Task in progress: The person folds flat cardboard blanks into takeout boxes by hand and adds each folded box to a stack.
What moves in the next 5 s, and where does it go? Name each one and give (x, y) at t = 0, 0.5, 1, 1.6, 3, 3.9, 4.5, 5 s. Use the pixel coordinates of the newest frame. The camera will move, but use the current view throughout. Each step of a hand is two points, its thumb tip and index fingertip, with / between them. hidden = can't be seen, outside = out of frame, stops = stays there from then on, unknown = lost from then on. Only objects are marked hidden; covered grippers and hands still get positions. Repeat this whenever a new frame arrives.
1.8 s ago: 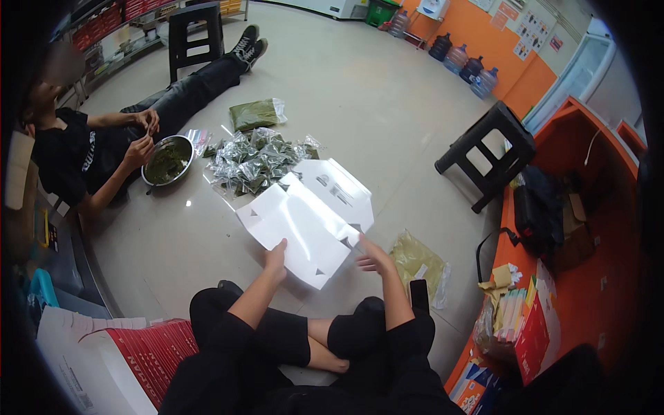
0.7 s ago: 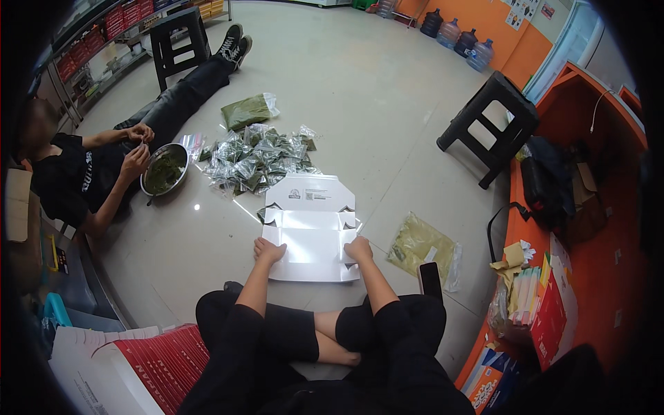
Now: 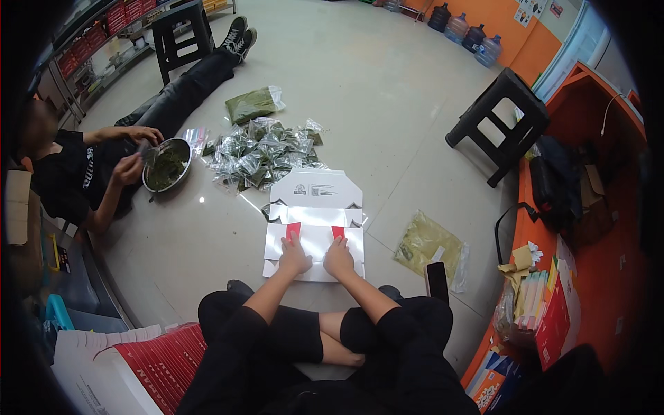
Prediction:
red and white cardboard takeout box: (314, 227) (314, 227) (314, 227) (319, 201) (317, 205) (276, 187) (282, 197) (286, 191)
left hand: (311, 257)/(290, 232) (322, 262)/(297, 238) (325, 258)/(299, 236) (290, 211)/(281, 195) (318, 209)/(312, 195) (298, 188)/(293, 176) (303, 206)/(310, 192) (313, 214)/(323, 212)
right hand: (327, 252)/(342, 233) (350, 248)/(361, 239) (350, 247)/(353, 244) (367, 203)/(356, 204) (434, 197)/(415, 216) (346, 242)/(347, 214) (359, 233)/(349, 218) (346, 238)/(336, 225)

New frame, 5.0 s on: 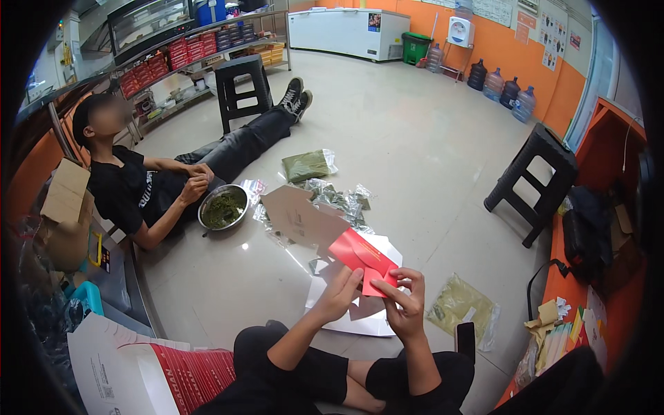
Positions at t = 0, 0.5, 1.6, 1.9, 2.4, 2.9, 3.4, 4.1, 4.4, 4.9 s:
red and white cardboard takeout box: (337, 247) (335, 240) (346, 239) (387, 257) (389, 293) (377, 298) (367, 308) (363, 290) (379, 267) (374, 231)
left hand: (357, 269)/(366, 268) (364, 280)/(371, 266) (371, 289)/(378, 264) (360, 305)/(370, 288) (366, 301)/(371, 298) (366, 315)/(374, 309) (362, 323)/(370, 319) (357, 288)/(360, 264) (316, 244)/(302, 240) (346, 261)/(307, 225)
right hand: (383, 291)/(376, 279) (374, 292)/(369, 278) (371, 304)/(375, 269) (410, 278)/(414, 256) (401, 288)/(410, 271) (389, 304)/(396, 291) (378, 317)/(381, 304) (366, 317)/(375, 283) (387, 299)/(401, 269) (397, 292)/(400, 278)

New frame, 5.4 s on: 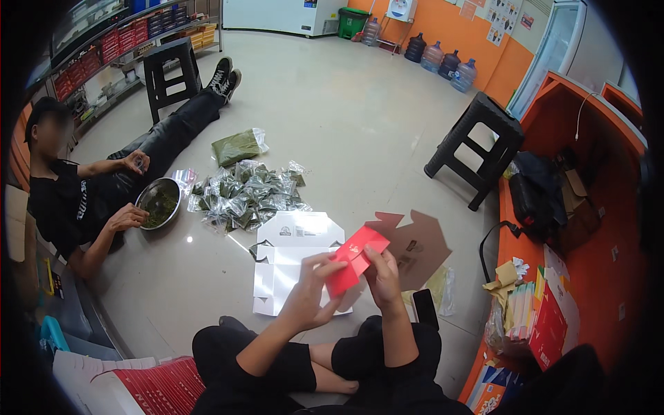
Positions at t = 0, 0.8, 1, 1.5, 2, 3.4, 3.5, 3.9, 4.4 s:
red and white cardboard takeout box: (379, 259) (371, 265) (370, 263) (368, 265) (361, 268) (338, 262) (335, 261) (341, 260) (235, 198)
left hand: (342, 288)/(342, 259) (322, 273)/(332, 250) (324, 272)/(333, 251) (326, 270)/(333, 248) (324, 269)/(326, 243) (322, 286)/(311, 252) (319, 285)/(308, 251) (324, 281)/(310, 245) (222, 225)/(205, 215)
right hand: (371, 242)/(359, 237) (352, 251)/(348, 249) (350, 253)/(349, 250) (349, 252)/(348, 249) (339, 256)/(338, 251) (338, 256)/(348, 250) (334, 257)/(346, 254) (326, 259)/(332, 252) (353, 247)/(354, 243)

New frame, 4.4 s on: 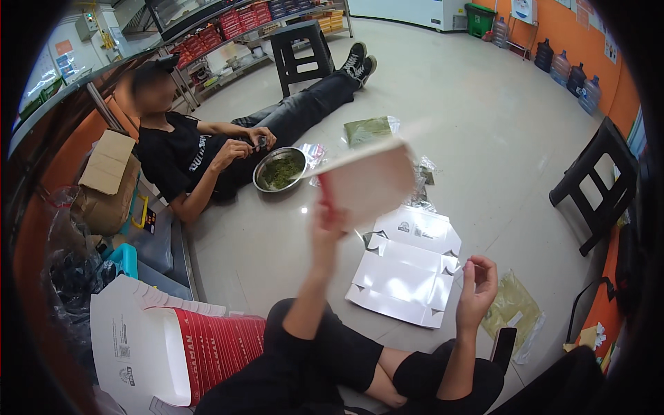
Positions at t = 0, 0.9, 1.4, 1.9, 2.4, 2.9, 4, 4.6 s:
red and white cardboard takeout box: (363, 182) (449, 239) (463, 249) (397, 283) (285, 347) (132, 334) (137, 354) (138, 350)
left hand: (343, 206)/(328, 192) (419, 275)/(415, 259) (424, 289)/(419, 258) (369, 252)/(386, 253) (245, 324)/(286, 298) outside (174, 406)/(177, 400) (150, 305)/(155, 291)
right hand: (469, 263)/(470, 259) (465, 261)/(489, 259) (455, 266)/(448, 258) (416, 281)/(416, 273) (340, 346)/(353, 291) (168, 325)/(178, 323) (175, 306)/(173, 298) (176, 306)/(168, 295)

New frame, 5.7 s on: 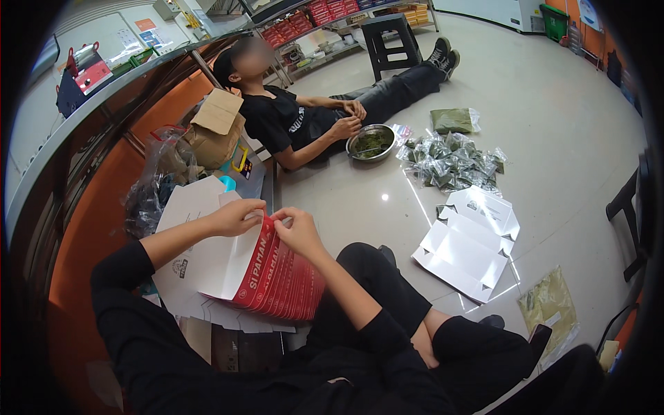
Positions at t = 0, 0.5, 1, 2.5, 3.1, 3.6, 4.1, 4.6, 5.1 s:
red and white cardboard takeout box: (220, 254) (221, 253) (221, 254) (230, 252) (230, 253) (227, 251) (232, 253) stops
left hand: (262, 218)/(262, 212) (266, 222)/(267, 217) (248, 223)/(249, 218) (240, 239)/(246, 234) (249, 237)/(252, 225) (249, 275)/(248, 254) (254, 276)/(262, 250) (245, 307)/(247, 266) (247, 301)/(251, 263)
right hand: (277, 217)/(274, 214) (284, 221)/(278, 218) (291, 241)/(285, 233) (255, 229)/(260, 229) (281, 215)/(278, 225) (392, 229)/(388, 240) (422, 244)/(415, 254) (421, 250)/(416, 258) (417, 253)/(413, 260)

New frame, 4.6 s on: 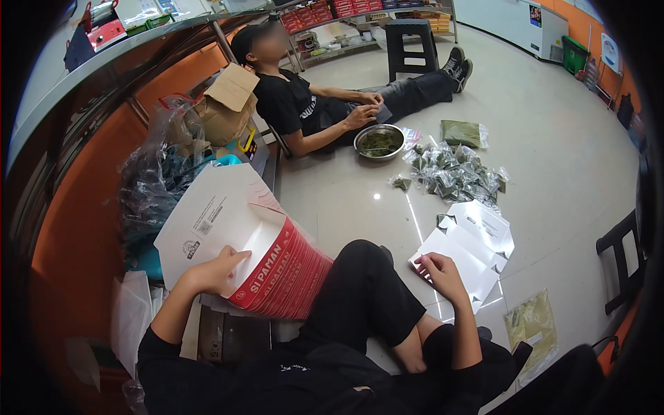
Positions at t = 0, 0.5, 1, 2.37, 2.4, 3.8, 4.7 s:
left hand: (241, 295)/(246, 252) (243, 289)/(251, 249) (264, 263)/(281, 227) (254, 287)/(263, 245) (255, 283)/(265, 243) (256, 273)/(255, 235) (436, 257)/(429, 238)
right hand: (424, 256)/(417, 263) (419, 258)/(414, 265) (422, 260)/(417, 265) (415, 269)/(415, 270) (415, 269)/(415, 270) (426, 272)/(428, 269) (482, 288)/(487, 298)

